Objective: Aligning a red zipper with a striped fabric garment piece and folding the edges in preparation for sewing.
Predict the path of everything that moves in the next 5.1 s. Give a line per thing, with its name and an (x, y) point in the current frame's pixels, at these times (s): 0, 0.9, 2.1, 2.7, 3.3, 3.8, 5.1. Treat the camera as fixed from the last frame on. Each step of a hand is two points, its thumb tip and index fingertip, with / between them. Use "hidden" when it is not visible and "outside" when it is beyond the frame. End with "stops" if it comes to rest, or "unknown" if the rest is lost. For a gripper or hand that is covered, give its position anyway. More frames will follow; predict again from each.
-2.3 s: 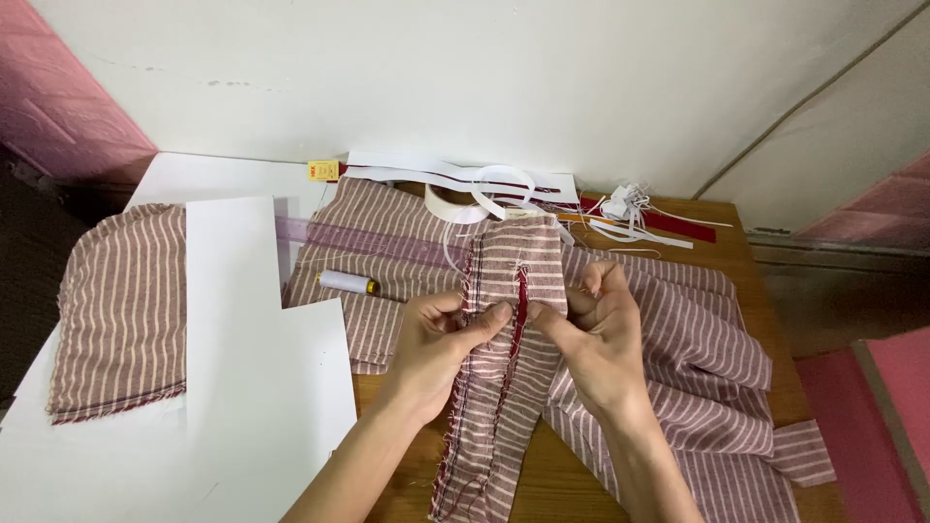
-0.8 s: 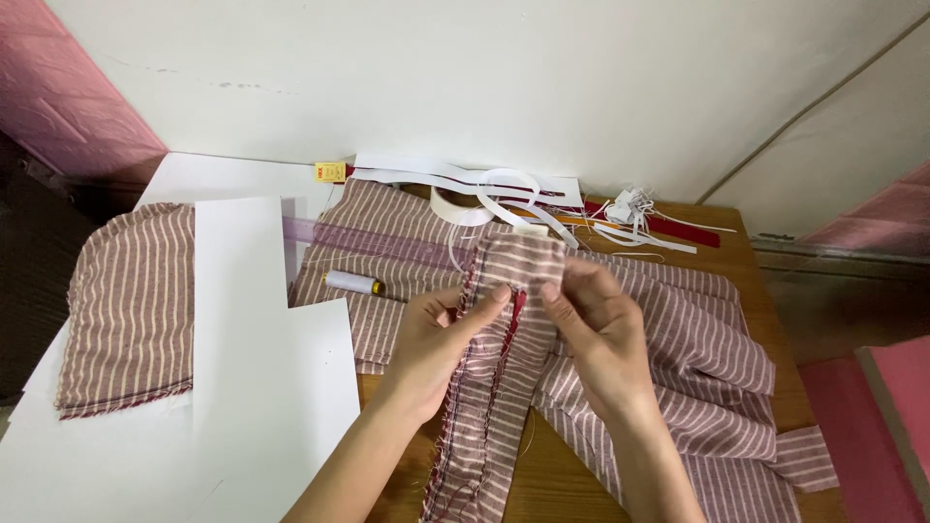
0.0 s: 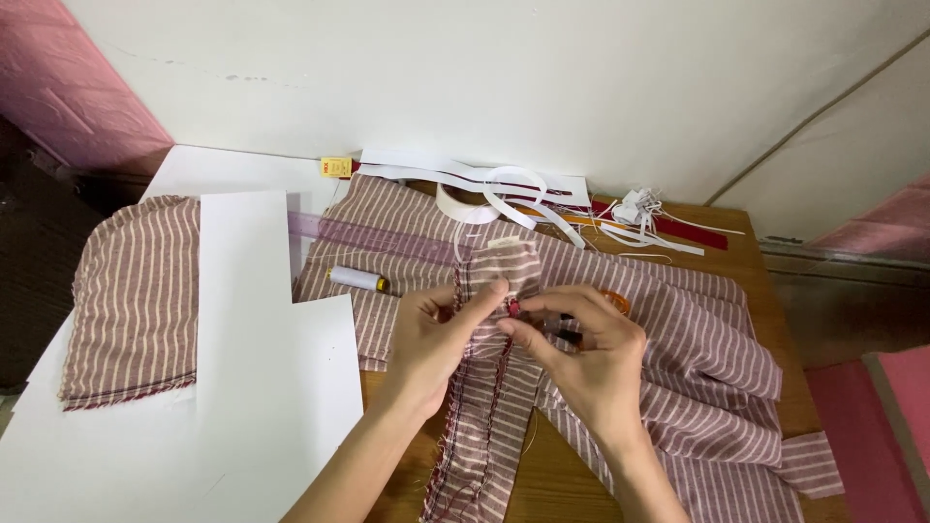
narrow striped fabric piece with slit: (485, 381) (475, 362) (504, 373) (486, 430) (494, 392) (506, 408) (693, 413)
red zipper with yellow tag: (511, 317) (522, 317) (523, 342) (525, 325) (498, 300) (479, 291) (476, 326)
left hand: (503, 285)/(467, 330) (543, 327)/(546, 337) (557, 364)/(521, 337) (534, 347)/(540, 360) (493, 283)/(501, 296) (451, 238)/(452, 251) (289, 207)/(302, 216)
right hand: (509, 327)/(524, 306) (605, 335)/(591, 321) (621, 342)/(625, 310) (576, 372)/(555, 342) (570, 383)/(566, 436) (579, 409)/(592, 486) (796, 421)/(775, 414)

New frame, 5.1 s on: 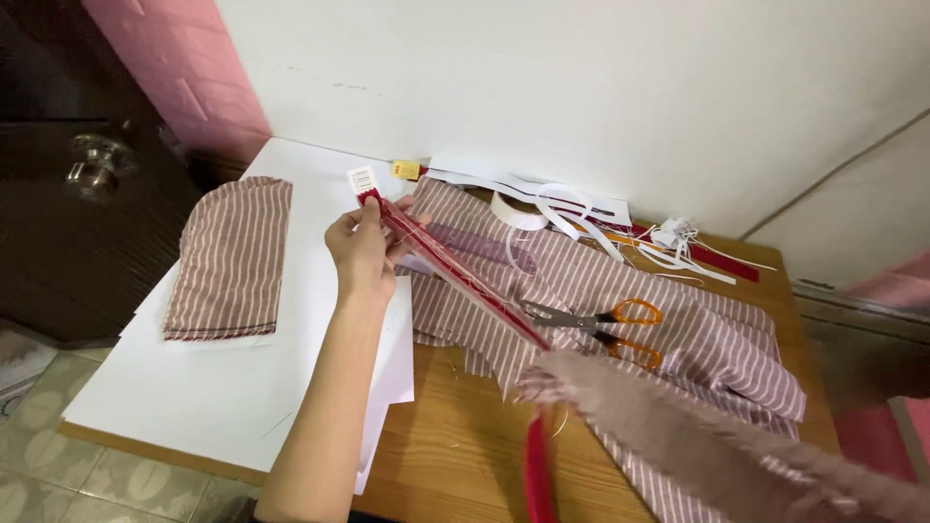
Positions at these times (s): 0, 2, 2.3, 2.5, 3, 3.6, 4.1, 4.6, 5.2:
narrow striped fabric piece with slit: (712, 443) (488, 447) (488, 447) (488, 447) (488, 447) (488, 447) (488, 447) (513, 407) (549, 411)
red zipper with yellow tag: (516, 323) hidden (496, 390) (548, 439) (547, 420) outside outside outside outside
right hand: (816, 459)/(796, 451) (507, 405)/(533, 339) (676, 495)/(652, 444) (703, 511)/(677, 453) (728, 461)/(697, 454) outside (595, 453)/(622, 422) (634, 387)/(638, 409) (641, 370)/(638, 374)

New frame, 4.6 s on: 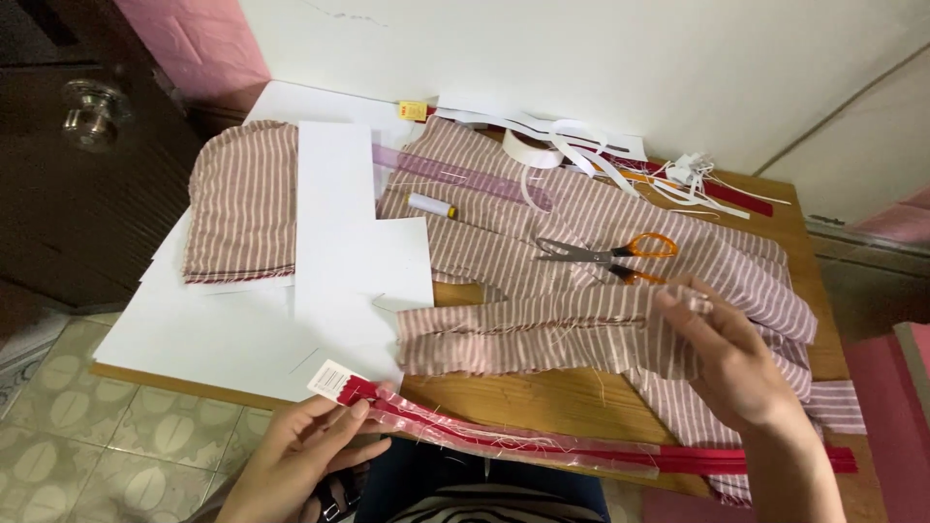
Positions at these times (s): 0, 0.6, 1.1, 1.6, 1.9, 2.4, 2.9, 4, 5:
narrow striped fabric piece with slit: (545, 331) (574, 340) stops
red zipper with yellow tag: (574, 452) (580, 456) (582, 452) (570, 435) (595, 416) (592, 413) (616, 373) (627, 355) (632, 361)
left hand: (365, 408)/(355, 439) (375, 402)/(392, 390) (384, 408)/(389, 421) (307, 456)/(357, 433) (389, 427)/(396, 408) (373, 409)/(387, 366) (423, 377)/(426, 364) (452, 359)/(451, 360) (460, 362)/(456, 367)
right hand: (665, 306)/(669, 326) (669, 294)/(664, 299) (596, 443)/(586, 393) (613, 449)/(637, 458) (673, 436)/(675, 399) (668, 460)/(687, 369) (721, 385)/(726, 372) (702, 364)/(700, 356) (715, 373)/(709, 361)

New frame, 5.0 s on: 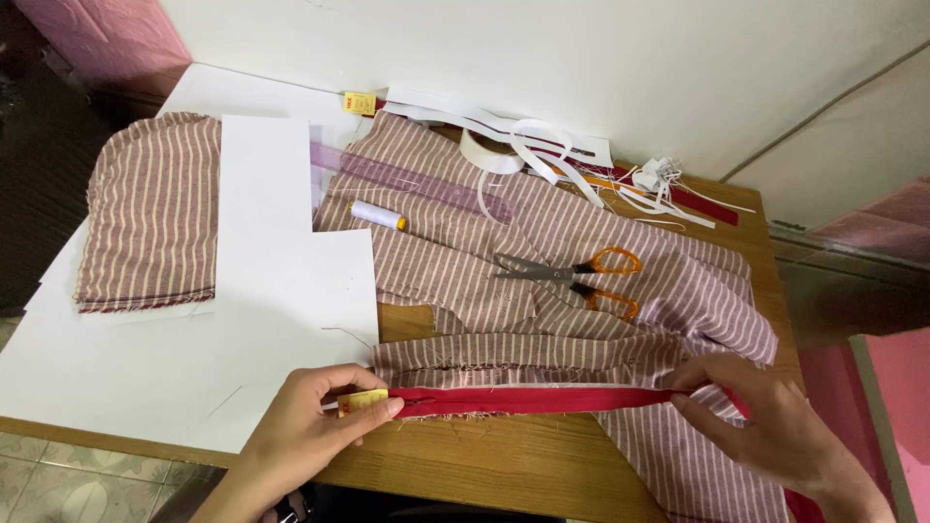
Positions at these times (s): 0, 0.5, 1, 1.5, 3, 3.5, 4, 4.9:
narrow striped fabric piece with slit: (526, 366) (526, 366) (538, 365) (548, 439) (517, 397) stops
red zipper with yellow tag: (589, 398) (582, 390) (588, 376) (600, 405) (584, 409) (587, 420) stops
left hand: (401, 404)/(398, 407) (400, 408)/(398, 402) (410, 395)/(409, 388) (404, 393)/(403, 387) (397, 373)/(381, 382) stops
right hand: (675, 406)/(669, 392) (662, 398)/(667, 381) (680, 389)/(679, 370) (691, 422)/(688, 415) (623, 421)/(640, 442) (633, 436)/(654, 458) (632, 435)/(653, 460) (627, 433)/(649, 454)

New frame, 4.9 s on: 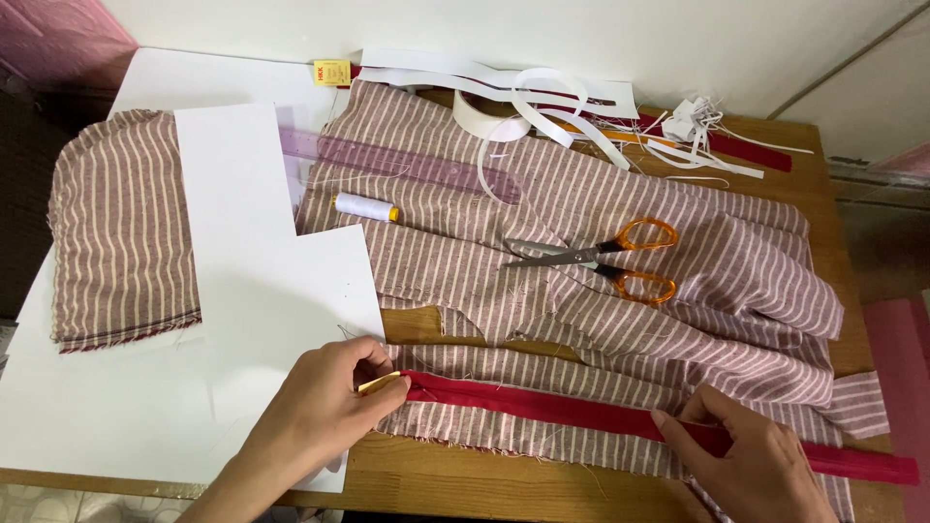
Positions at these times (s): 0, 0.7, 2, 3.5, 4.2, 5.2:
left hand: (405, 385)/(389, 392) (392, 389)/(384, 400) (394, 380)/(385, 384) (395, 372)/(380, 376) (499, 467)/(492, 392) (447, 390)/(453, 353)
right hand: (662, 425)/(688, 447) (655, 427)/(688, 454) (648, 412)/(679, 436) (647, 410)/(682, 436) (650, 419)/(686, 399) (629, 420)/(630, 412)

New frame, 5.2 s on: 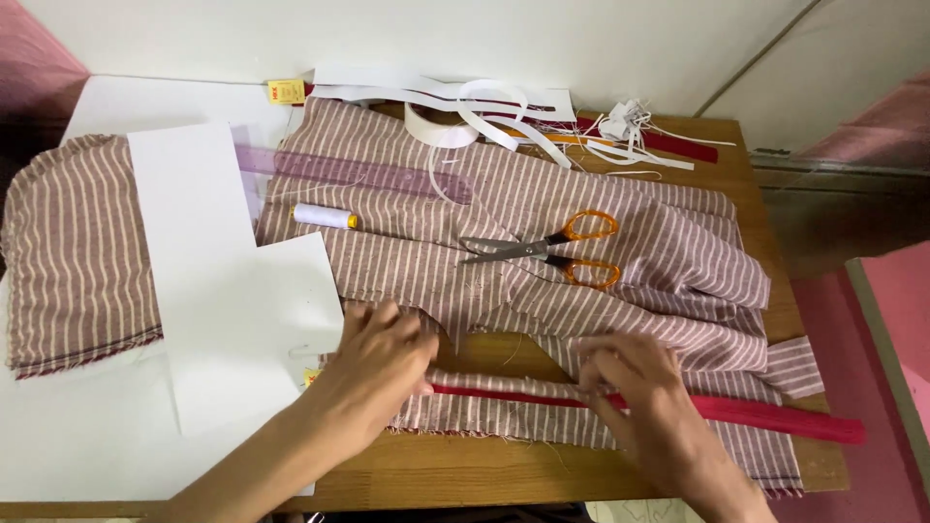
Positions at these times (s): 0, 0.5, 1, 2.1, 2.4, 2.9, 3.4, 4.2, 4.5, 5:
narrow striped fabric piece with slit: (501, 410) (476, 457) (465, 445) (482, 445) (480, 447) (502, 394) (482, 399) (535, 378) (499, 383) (497, 392)
red zipper with yellow tag: (578, 402) (548, 435) (557, 457) (580, 460) (573, 472) (590, 432) (559, 435) (652, 461) (647, 451) (649, 460)
left hand: (415, 387)/(420, 351) (402, 486)/(402, 477) (396, 489)/(411, 474) (398, 497)/(416, 476) (389, 504)/(395, 510) (409, 454)/(383, 476) (381, 412)/(386, 389) (430, 418)/(439, 421) (401, 399)/(396, 404) (419, 425)/(410, 411)
right hand: (587, 398)/(587, 390) (576, 492)/(576, 424) (580, 480)/(574, 472) outside/(579, 436) (648, 440)/(618, 440) (656, 444)/(592, 410) (512, 447)/(511, 382) (452, 417)/(454, 406) (503, 375)/(502, 364) (502, 384)/(488, 362)

